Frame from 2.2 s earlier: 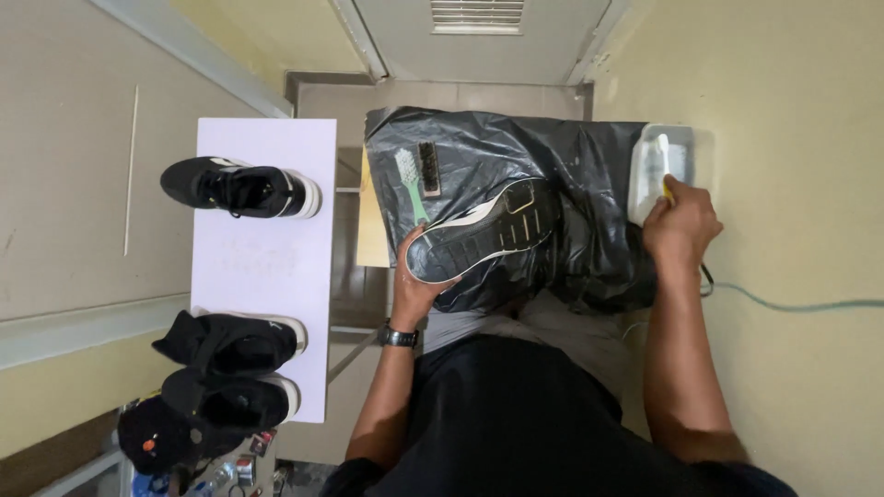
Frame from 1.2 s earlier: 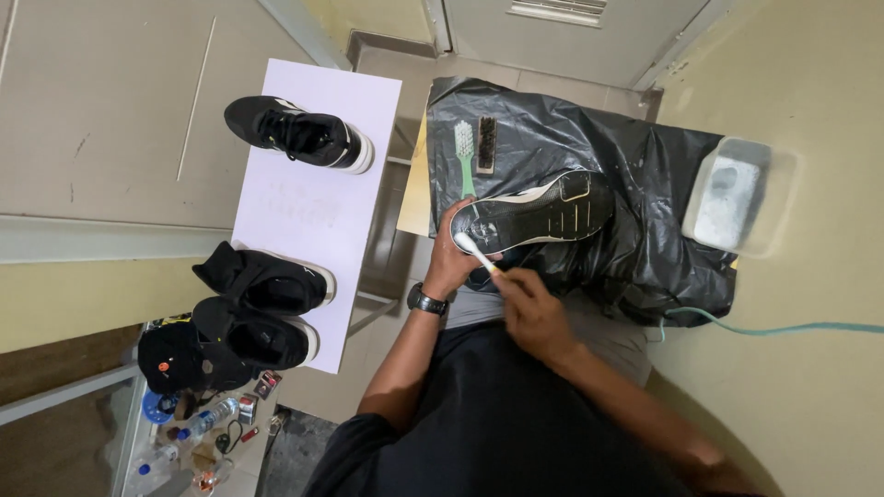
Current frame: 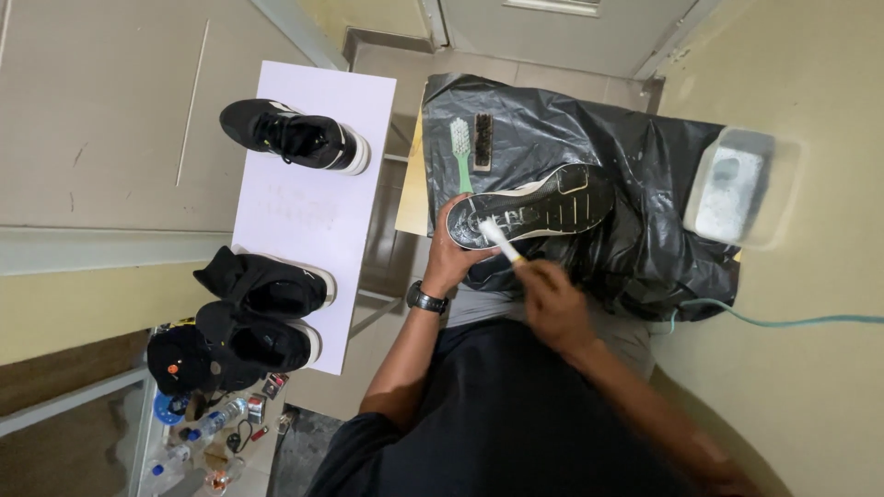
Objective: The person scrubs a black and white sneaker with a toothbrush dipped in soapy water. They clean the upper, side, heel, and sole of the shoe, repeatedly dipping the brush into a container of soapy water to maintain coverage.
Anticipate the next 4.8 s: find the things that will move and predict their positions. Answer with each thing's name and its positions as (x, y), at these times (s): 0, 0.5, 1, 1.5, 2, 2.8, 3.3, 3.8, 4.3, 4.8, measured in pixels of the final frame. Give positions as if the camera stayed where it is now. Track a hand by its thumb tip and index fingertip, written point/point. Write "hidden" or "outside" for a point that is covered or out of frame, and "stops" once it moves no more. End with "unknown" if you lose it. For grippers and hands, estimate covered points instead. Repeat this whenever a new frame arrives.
white and yellow toothbrush: (512, 255) (531, 242) (569, 227) (503, 248) (582, 226) (569, 220) (624, 208) (585, 218) (642, 218) (736, 195)
right hand: (530, 284)/(516, 269) (545, 276)/(532, 255) (576, 260)/(568, 237) (523, 281)/(504, 258) (595, 255)/(582, 233) (579, 246)/(568, 233) (628, 231)/(624, 217) (593, 242)/(584, 229) (644, 246)/(638, 229) (734, 220)/(729, 205)

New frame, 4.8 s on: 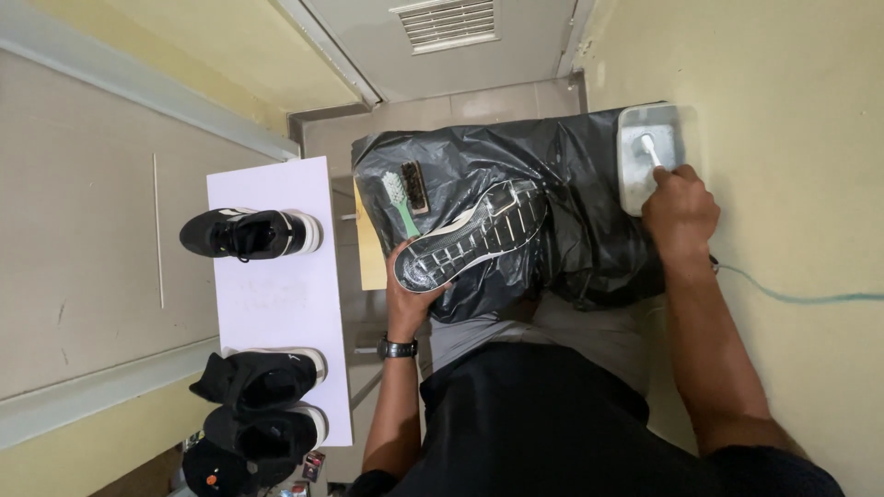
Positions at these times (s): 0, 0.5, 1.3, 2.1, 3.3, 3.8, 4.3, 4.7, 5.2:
white and yellow toothbrush: (658, 166) (553, 230) (548, 229) (492, 270) (513, 264) (555, 232) (564, 214) (548, 246) (561, 208)
right hand: (664, 189)/(656, 176) (567, 259)/(563, 243) (559, 261)/(550, 231) (516, 301)/(495, 273) (534, 299)/(513, 266) (574, 265)/(555, 232) (580, 245)/(565, 213) (569, 283)/(549, 245) (574, 240)/(563, 204)

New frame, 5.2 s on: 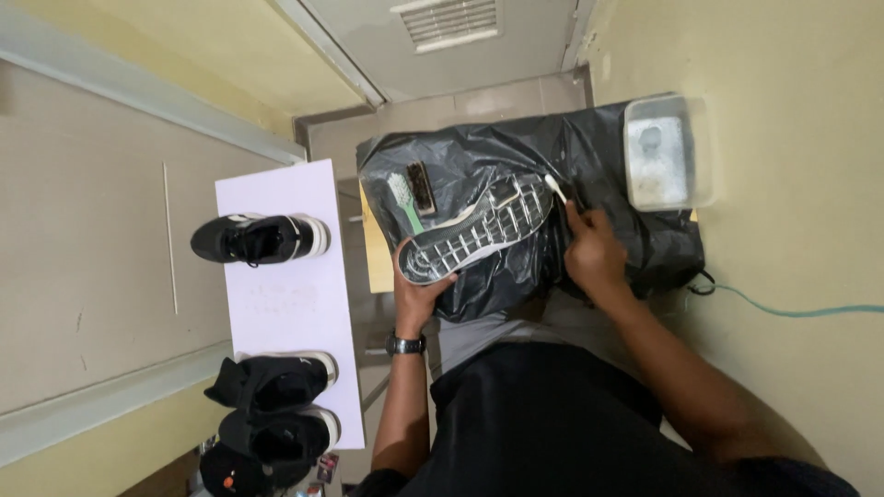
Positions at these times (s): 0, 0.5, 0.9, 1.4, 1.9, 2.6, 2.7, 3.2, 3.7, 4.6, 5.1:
white and yellow toothbrush: (566, 204) (533, 242) (533, 227) (543, 214) (507, 237) (530, 197) (510, 207) (556, 191) (570, 224) (557, 238) (547, 202)
right hand: (580, 236)/(568, 201) (548, 287)/(532, 243) (553, 268)/(532, 227) (559, 251)/(542, 216) (531, 278)/(506, 239) (547, 239)/(526, 196) (533, 242)/(508, 211) (570, 229)/(556, 192) (583, 260)/(571, 223) (574, 281)/(558, 239) (562, 241)/(545, 201)

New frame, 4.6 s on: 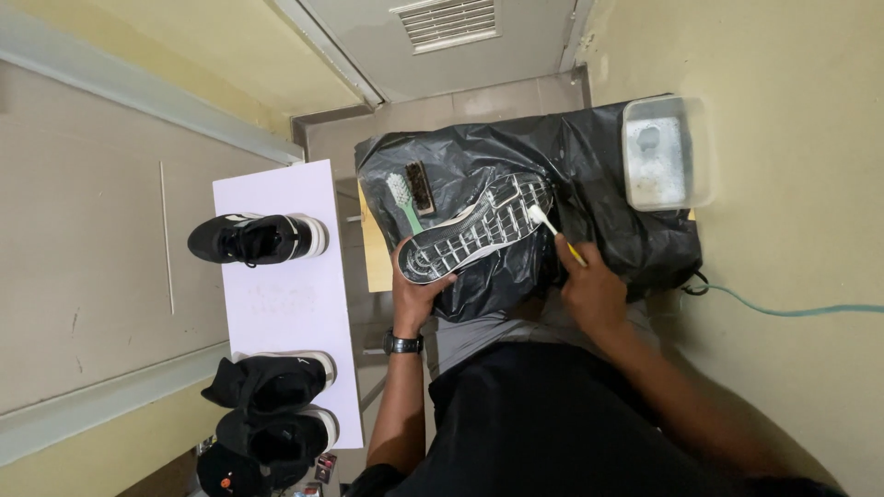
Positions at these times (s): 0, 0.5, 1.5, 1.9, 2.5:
black and white sneaker: (475, 232) (474, 231) (476, 233) (483, 236) (519, 205)
white and yellow toothbrush: (557, 236) (547, 200) (451, 270) (538, 230) (593, 195)
left hand: (463, 279)/(412, 239) (461, 281)/(412, 241) (460, 278)/(413, 239) (467, 283)/(430, 237) (548, 256)/(567, 261)
right hand: (574, 279)/(558, 237) (561, 239)/(545, 200) (483, 302)/(452, 275) (543, 255)/(544, 216) (594, 221)/(602, 190)

